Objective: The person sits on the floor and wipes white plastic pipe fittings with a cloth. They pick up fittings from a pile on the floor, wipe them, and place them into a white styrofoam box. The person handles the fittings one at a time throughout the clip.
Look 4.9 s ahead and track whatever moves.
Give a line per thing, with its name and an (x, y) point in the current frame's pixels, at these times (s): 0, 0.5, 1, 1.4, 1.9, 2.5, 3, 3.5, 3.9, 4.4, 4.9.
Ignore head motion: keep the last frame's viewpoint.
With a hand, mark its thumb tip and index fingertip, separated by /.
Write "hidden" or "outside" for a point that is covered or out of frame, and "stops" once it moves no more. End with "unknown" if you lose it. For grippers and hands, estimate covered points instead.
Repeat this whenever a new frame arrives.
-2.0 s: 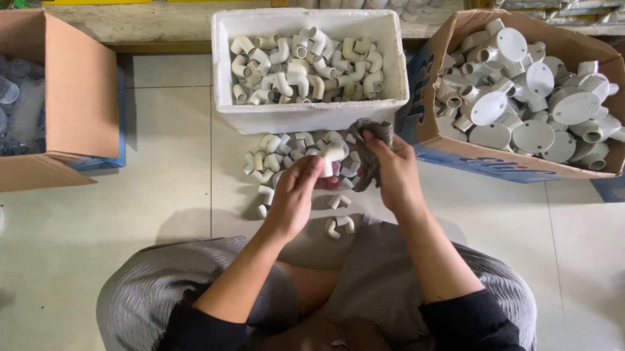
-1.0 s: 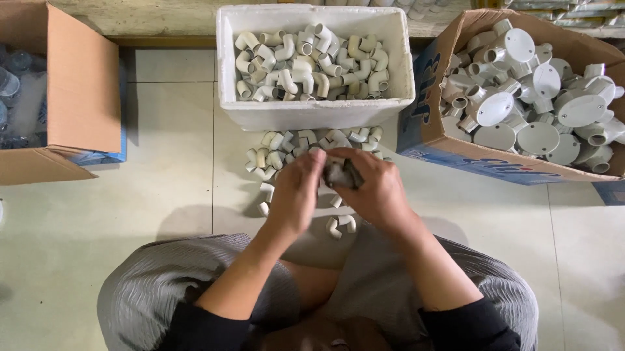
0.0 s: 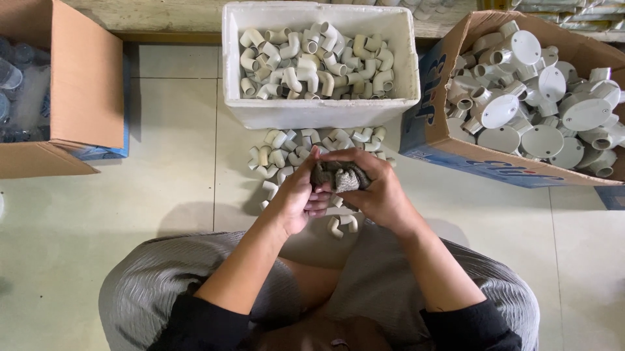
gray cloth rag: (342, 177) (351, 169) (361, 166) (339, 167) (340, 180) (393, 141) (388, 146) (337, 173) (319, 158) (339, 171) (343, 177)
white plastic elbow fitting: hidden (325, 150) (331, 169) hidden hidden hidden hidden hidden hidden hidden hidden
cream plastic elbow fitting: (263, 155) (263, 155) (263, 155) (263, 155) (263, 155) hidden hidden (318, 171) (323, 164) (329, 154) (321, 152)
left hand: (314, 156)/(343, 172) (330, 152)/(331, 146) (326, 153)/(334, 161) (307, 152)/(326, 174) (327, 175)/(320, 191) (283, 79)/(285, 98) (270, 159)/(259, 158) (325, 183)/(314, 170) (308, 154)/(310, 160) (323, 158)/(324, 163) (317, 154)/(315, 155)
right hand: (327, 189)/(321, 154) (331, 163)/(340, 161) (336, 164)/(339, 149) (328, 182)/(328, 147) (318, 195)/(319, 165) (382, 125)/(395, 122) (390, 134)/(386, 129) (327, 163)/(322, 155) (313, 183)/(310, 160) (321, 171)/(329, 130) (322, 177)/(348, 135)

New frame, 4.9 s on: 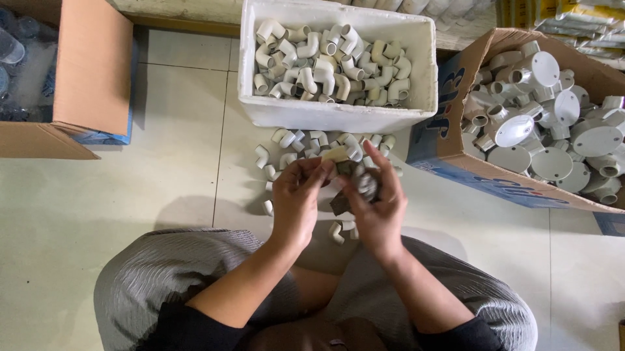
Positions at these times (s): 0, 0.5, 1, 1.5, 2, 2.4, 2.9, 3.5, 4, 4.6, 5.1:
gray cloth rag: (358, 184) (356, 178) (363, 173) (354, 198) (358, 175) (361, 178) (359, 174) (363, 184) (469, 152) (455, 148) (395, 164)
cream plastic elbow fitting: (335, 156) (342, 162) (332, 162) (338, 166) (333, 156) (326, 151) (341, 184) (330, 169) hidden hidden hidden
left hand: (333, 158)/(330, 159) (334, 164)/(340, 167) (318, 156)/(327, 156) (336, 167)/(338, 150) (334, 166)/(331, 160) (331, 158)/(322, 142) (340, 172)/(345, 169) (329, 176)/(331, 154) (374, 106)/(376, 97) (382, 180)/(377, 169) (322, 162)/(329, 169)
right hand: (336, 182)/(368, 142) (345, 174)/(345, 146) (360, 173)/(365, 152) (358, 157)/(340, 159) (339, 178)/(346, 150) (346, 179)/(350, 159) (352, 163)/(349, 156) (341, 183)/(345, 158) (499, 125)/(476, 130) (456, 129)/(458, 131) (410, 150)/(395, 125)

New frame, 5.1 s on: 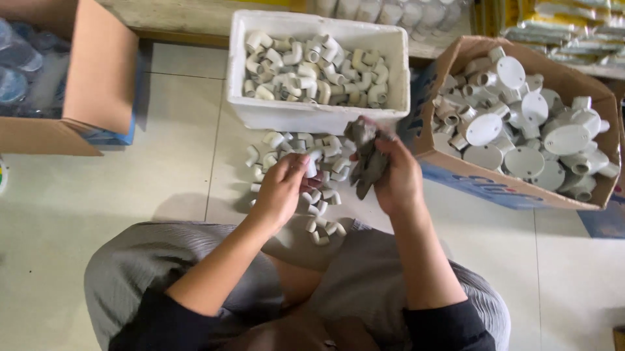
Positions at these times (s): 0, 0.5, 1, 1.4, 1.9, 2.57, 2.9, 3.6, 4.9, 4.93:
gray cloth rag: (365, 154) (329, 178) (341, 186) (325, 179) (342, 195) (337, 185) (329, 171) (316, 160) (354, 183) (354, 184)
white plastic elbow fitting: (311, 163) (323, 164) (322, 175) (306, 169) (317, 171) (315, 153) (313, 157) hidden (335, 172) (334, 171)
left hand: (299, 153)/(307, 162) (314, 177)/(316, 180) (318, 172)/(319, 172) (299, 165)/(302, 166) (314, 175)/(311, 166) (307, 162)/(306, 153) (310, 165)/(310, 158) (294, 156)/(306, 158) (328, 182)/(321, 187) (327, 181)/(320, 187)
right hand: (377, 141)/(365, 120) (336, 168)/(326, 150) (341, 162)/(332, 159) (314, 173)/(312, 159) (332, 153)/(322, 174) (331, 155)/(329, 162) (321, 168)/(328, 164) (315, 178)/(311, 165) (340, 148)/(337, 163) (340, 149)/(339, 162)

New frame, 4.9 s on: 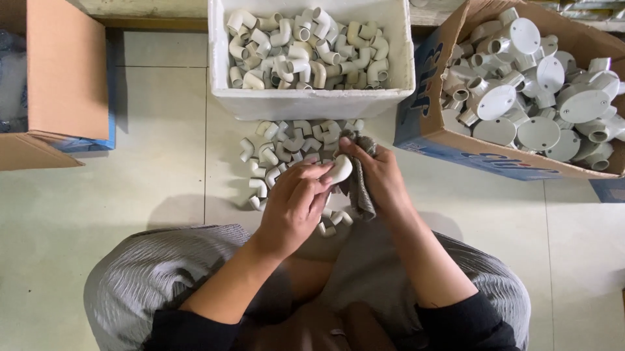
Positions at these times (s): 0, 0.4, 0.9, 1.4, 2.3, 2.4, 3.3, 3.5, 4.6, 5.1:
gray cloth rag: (360, 177) (392, 137) (398, 129) (374, 136) (300, 157) (300, 167) (325, 172) (347, 192) (339, 179) (334, 161)
white plastic elbow fitting: (340, 170) (279, 65) hidden hidden hidden hidden hidden hidden hidden hidden
white plastic elbow fitting: (247, 148) (244, 149) (241, 149) (290, 140) hidden hidden (305, 161) (320, 172) (321, 159) (317, 161)
left hand: (333, 181)/(326, 188) (278, 85)/(269, 59) (241, 150)/(235, 157) (296, 153)/(286, 146) (285, 147)/(300, 157) (286, 149)/(299, 160) (305, 156)/(304, 155) (319, 174)/(318, 172) (319, 162)/(312, 163) (306, 148)/(317, 155)
right hand: (342, 141)/(341, 155) (392, 123)/(383, 122) (405, 115)/(397, 119) (427, 107)/(363, 110) (306, 182)/(287, 171) (299, 198)/(295, 177) (310, 182)/(316, 158) (331, 190)/(329, 174) (336, 152)/(337, 151) (321, 164)/(327, 149)

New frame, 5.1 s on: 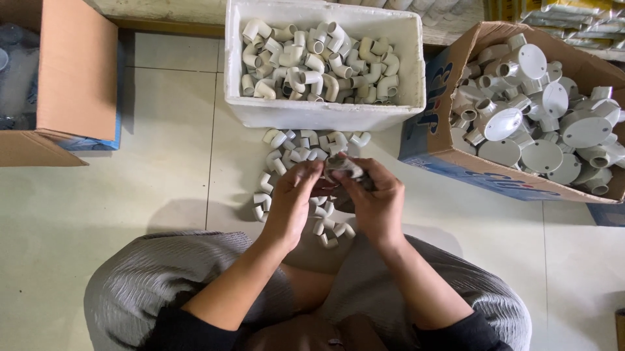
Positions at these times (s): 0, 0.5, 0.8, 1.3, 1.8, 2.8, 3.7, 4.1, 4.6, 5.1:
gray cloth rag: (346, 173) (336, 168) (323, 175) (358, 176) (346, 167) (414, 150) (336, 164) (333, 193) (310, 184) (351, 208)
white plastic elbow fitting: (327, 172) (318, 162) (327, 165) (343, 170) (333, 179) hidden hidden hidden hidden hidden
white plastic elbow fitting: (359, 139) (359, 139) (359, 139) (359, 139) (359, 139) (359, 139) (334, 171) (317, 193) (322, 186) (328, 179)
left hand: (319, 158)/(328, 165) (323, 160)/(321, 160) (316, 156)/(321, 165) (333, 177)/(339, 187) (326, 181)/(331, 196) (362, 156)/(359, 158) (326, 166)/(335, 155) (307, 201)/(323, 195) (279, 163)/(307, 191) (309, 175)/(320, 184)
right hand: (333, 175)/(340, 161) (329, 172)/(330, 155) (325, 187)/(323, 157) (356, 152)/(340, 167) (349, 161)/(333, 173) (416, 133)/(414, 120) (336, 171)/(332, 143) (325, 169)/(321, 186) (317, 194)/(309, 160) (345, 173)/(333, 195)

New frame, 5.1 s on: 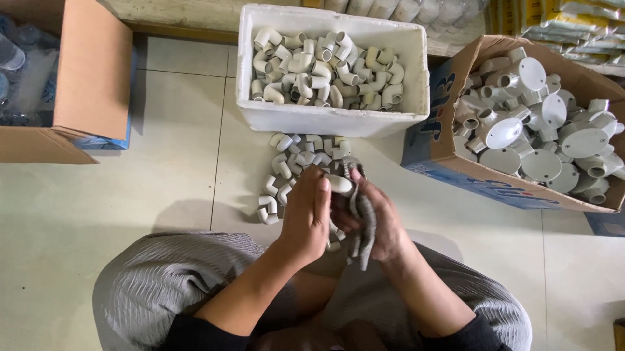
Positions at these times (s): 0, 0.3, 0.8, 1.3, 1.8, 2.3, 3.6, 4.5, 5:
gray cloth rag: (359, 213) (348, 197) (335, 200) (343, 194) (345, 191) (353, 188) (388, 154) (428, 146) (399, 146)
white plastic elbow fitting: (338, 183) (327, 172) (323, 172) (321, 177) (332, 171) hidden hidden hidden hidden
white plastic elbow fitting: hidden hidden hidden hidden hidden hidden hidden (358, 171) (351, 157)
left hand: (321, 179)/(331, 188) (327, 173)/(331, 169) (316, 164)/(329, 165) (304, 170)/(319, 179) (335, 175)/(340, 163) (332, 176)/(339, 185) (361, 117)/(343, 108) (353, 176)/(349, 176) (365, 171)/(353, 168)
right hand: (354, 178)/(342, 199) (337, 182)/(342, 178) (338, 202)/(325, 191) (343, 190)/(338, 175) (342, 177)/(339, 150) (332, 187)/(336, 168) (411, 140)/(388, 131) (426, 132)/(429, 124) (418, 140)/(401, 126)

